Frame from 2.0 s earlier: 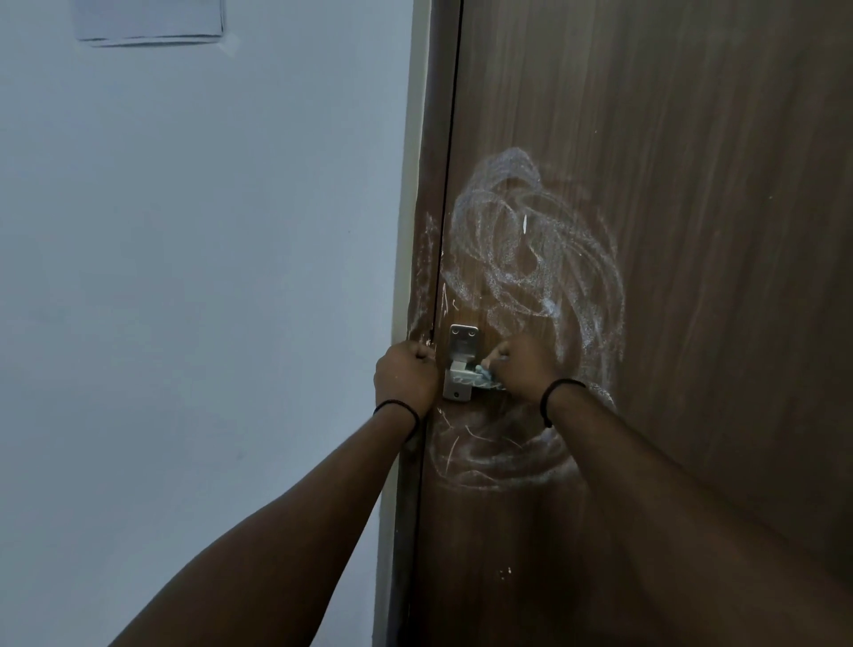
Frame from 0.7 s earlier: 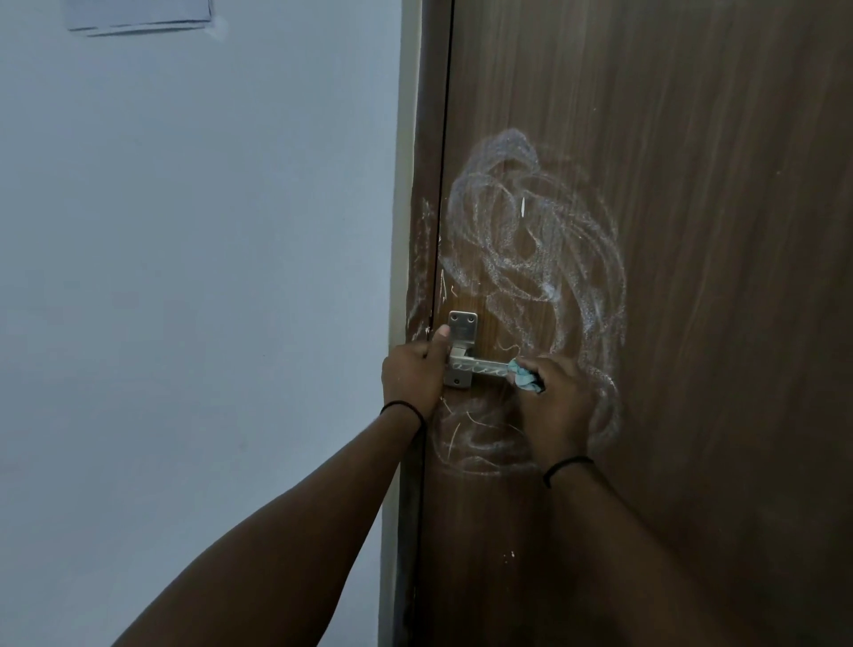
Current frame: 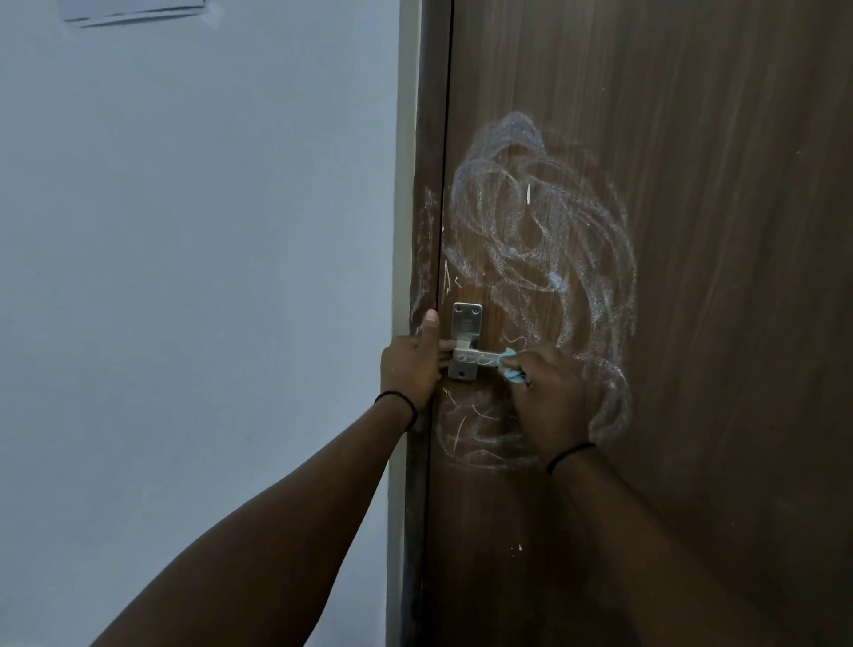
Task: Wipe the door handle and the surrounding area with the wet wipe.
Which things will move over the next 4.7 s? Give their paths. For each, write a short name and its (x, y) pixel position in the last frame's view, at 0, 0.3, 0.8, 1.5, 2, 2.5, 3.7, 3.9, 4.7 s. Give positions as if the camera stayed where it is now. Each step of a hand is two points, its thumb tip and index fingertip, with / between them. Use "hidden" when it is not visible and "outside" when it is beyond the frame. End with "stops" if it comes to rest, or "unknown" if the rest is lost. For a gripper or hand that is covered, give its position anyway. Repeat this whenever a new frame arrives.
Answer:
light blue wet wipe: (512, 368) (508, 365) (502, 376) (477, 372) (494, 378) (539, 366) (552, 377) (553, 369) (481, 369)
left hand: (432, 312)/(459, 346) (433, 313)/(459, 346) (431, 314)/(457, 347) (424, 314)/(454, 347) (405, 321)/(447, 344) (448, 350)/(465, 365) (445, 332)/(460, 362) (444, 339)/(456, 361) (452, 335)/(469, 358)
right hand: (512, 373)/(506, 365) (507, 370)/(502, 361) (503, 379)/(499, 374) (477, 370)/(477, 368) (493, 376)/(489, 369) (536, 366)/(526, 352) (559, 380)/(547, 362) (564, 375)/(552, 356) (480, 343)/(477, 358)

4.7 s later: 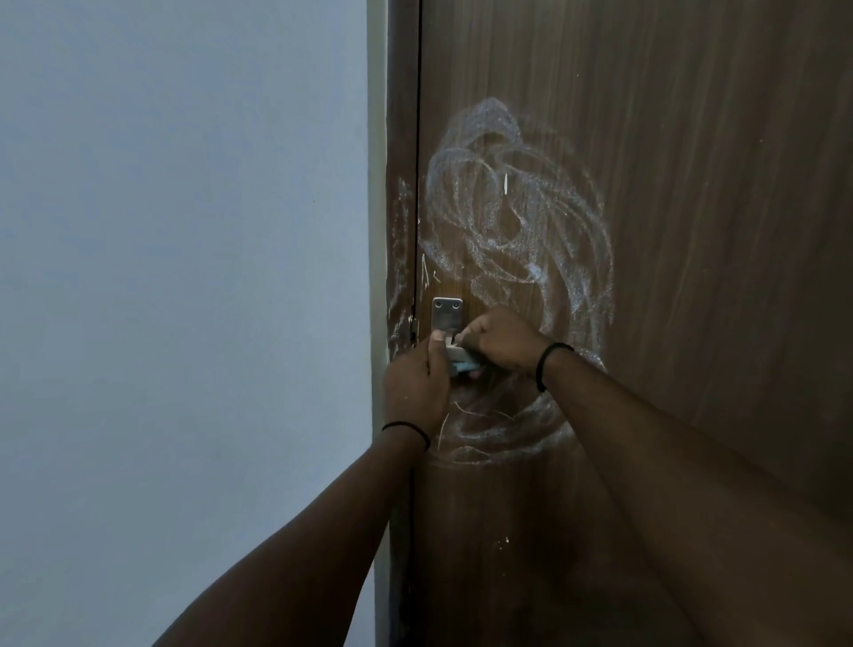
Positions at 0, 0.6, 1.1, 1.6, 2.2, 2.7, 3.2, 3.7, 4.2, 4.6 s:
light blue wet wipe: (464, 364) (517, 370) (522, 360) (512, 358) (516, 358) (526, 353) (456, 336) (452, 314) (448, 322) (442, 294)
left hand: (435, 332)/(451, 354) (438, 331)/(445, 360) (439, 330)/(444, 366) (436, 330)/(441, 367) (434, 329)/(440, 363) (434, 330)/(440, 363) (428, 331)/(445, 347) (431, 332)/(446, 354) (431, 330)/(442, 362) (417, 334)/(440, 348)
right hand: (462, 338)/(459, 354) (524, 355)/(513, 354) (511, 369)/(518, 342) (515, 351)/(498, 354) (516, 347)/(499, 346) (515, 340)/(513, 343) (456, 334)/(460, 353) (466, 313)/(454, 291) (459, 313)/(455, 303) (455, 322)/(443, 301)

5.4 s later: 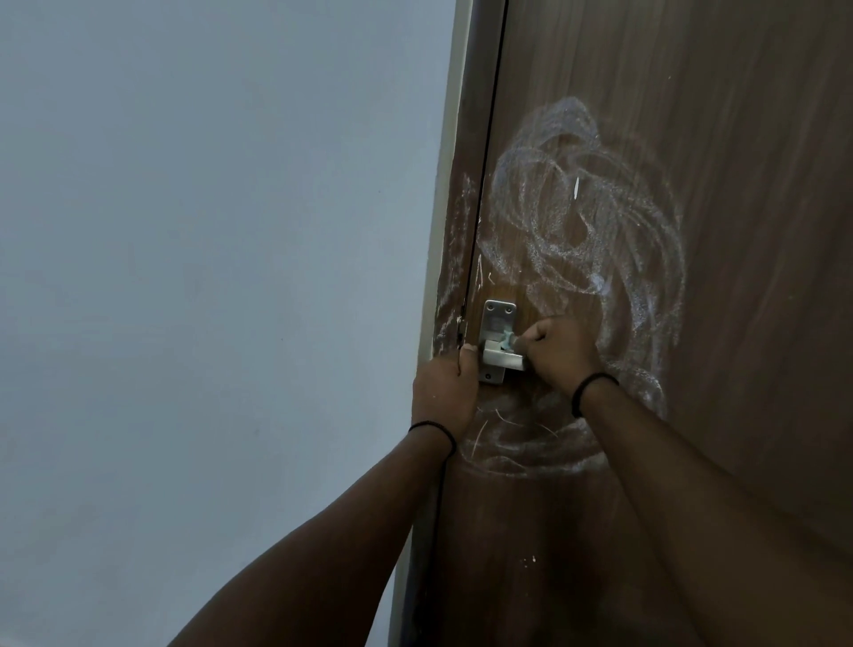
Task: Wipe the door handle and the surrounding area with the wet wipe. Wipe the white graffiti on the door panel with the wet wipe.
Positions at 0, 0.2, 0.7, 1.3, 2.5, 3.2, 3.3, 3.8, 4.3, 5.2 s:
light blue wet wipe: (510, 341) (513, 305) (525, 325) (500, 373) (485, 313) (500, 399) (503, 383) (488, 284) (461, 272) (488, 274)
left hand: (465, 342)/(479, 364) (464, 340)/(481, 359) (462, 349)/(469, 363) (454, 372)/(463, 358) (481, 309)/(482, 295) (484, 390)/(494, 390) (477, 371)/(490, 370) (476, 359)/(484, 346) (492, 374)/(491, 348) (488, 329)/(503, 289)
right hand: (517, 340)/(517, 353) (521, 293)/(521, 310) (531, 322)/(529, 321) (503, 372)/(508, 374) (510, 404)/(503, 401) (500, 403)/(492, 388) (506, 387)/(494, 370) (501, 286)/(492, 275) (477, 276)/(466, 281) (510, 285)/(502, 281)

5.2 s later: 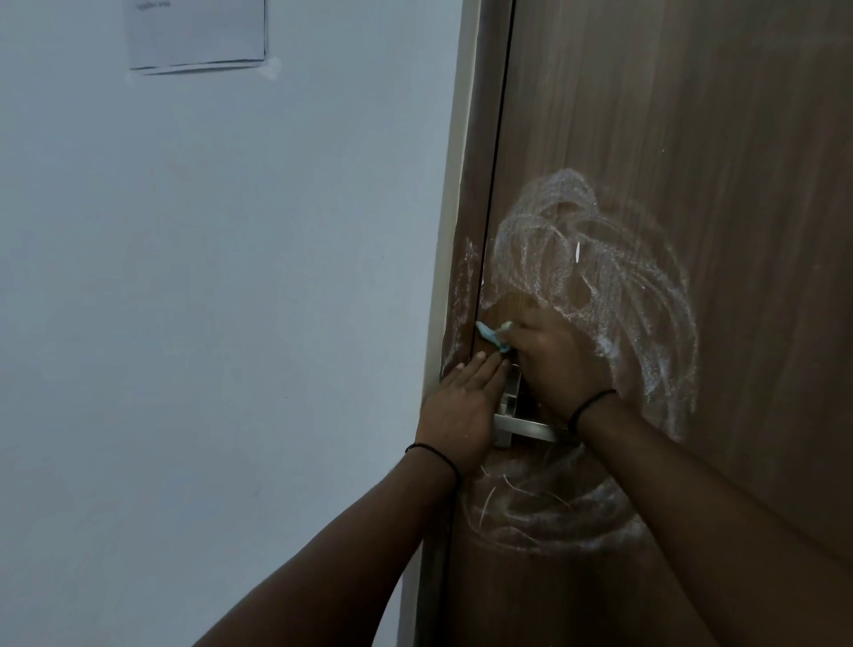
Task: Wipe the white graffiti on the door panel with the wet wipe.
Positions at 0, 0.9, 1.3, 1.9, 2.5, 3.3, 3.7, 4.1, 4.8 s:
light blue wet wipe: (492, 335) (485, 320) (473, 318) (543, 313) (520, 297) (503, 287) (512, 275) (508, 282) (517, 266)
right hand: (514, 346)/(506, 342) (506, 328)/(501, 335) (496, 331)/(488, 331) (559, 327)/(558, 320) (523, 312)/(532, 264) (506, 294)/(513, 253) (518, 283)/(523, 240) (515, 288)/(516, 245) (519, 281)/(526, 235)

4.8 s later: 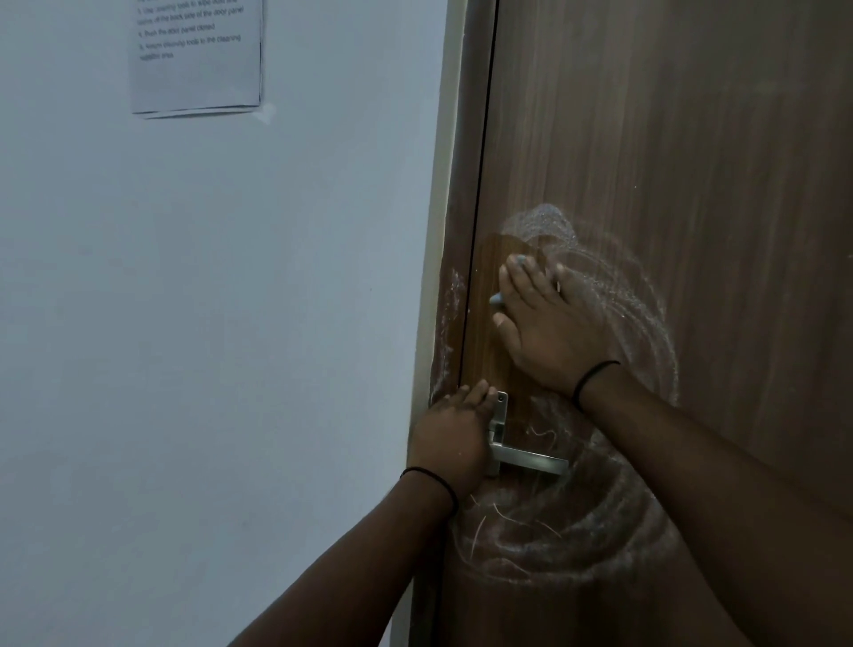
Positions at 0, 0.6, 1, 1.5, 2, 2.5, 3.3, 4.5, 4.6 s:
light blue wet wipe: (501, 296) (530, 304) (538, 287) (540, 261) (499, 241) (543, 275) (575, 284) (609, 338) (592, 343)
left hand: (489, 431)/(496, 381) (493, 415)/(499, 379) (510, 352)/(514, 305) (509, 348)/(516, 305) (504, 351)/(518, 306) (507, 350)/(514, 304) (503, 351)/(513, 307) (507, 362)/(513, 314) (509, 364)/(513, 314)
right hand: (503, 311)/(510, 267) (535, 316)/(541, 270) (545, 299)/(551, 255) (549, 263)/(555, 226) (499, 239)/(509, 203) (546, 286)/(555, 243) (581, 296)/(590, 252) (621, 352)/(628, 307) (597, 357)/(604, 311)

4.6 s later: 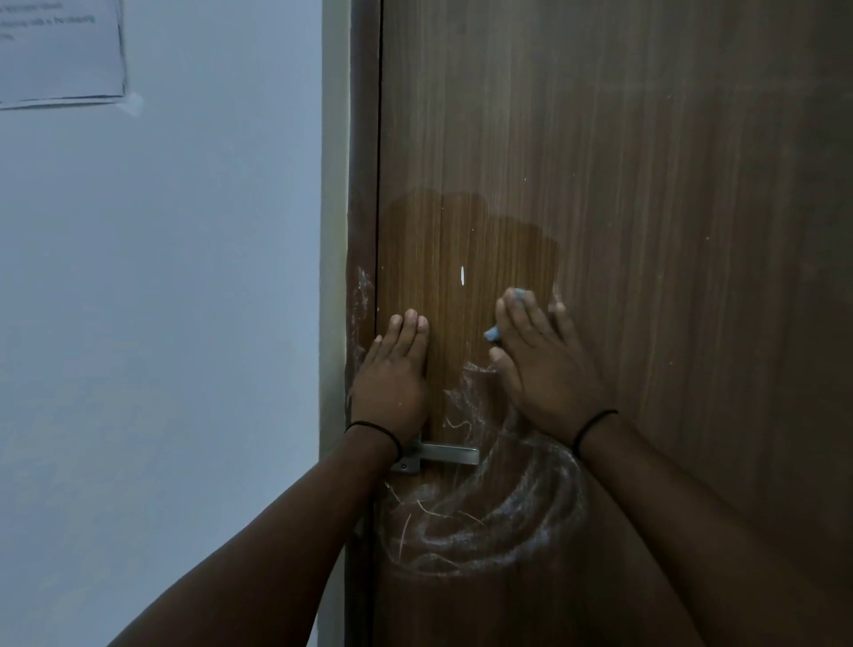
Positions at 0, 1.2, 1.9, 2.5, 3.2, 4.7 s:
light blue wet wipe: (494, 332) (537, 363) (469, 400) (480, 417) (497, 408) (516, 468)
left hand: (418, 359)/(419, 309) (416, 368)/(418, 317) (420, 379)/(418, 326) (412, 384)/(417, 331) (442, 390)/(416, 336) (428, 399)/(415, 348)
right hand: (498, 346)/(505, 301) (545, 377)/(553, 333) (476, 415)/(479, 369) (493, 423)/(481, 384) (502, 427)/(502, 379) (524, 489)/(526, 438)

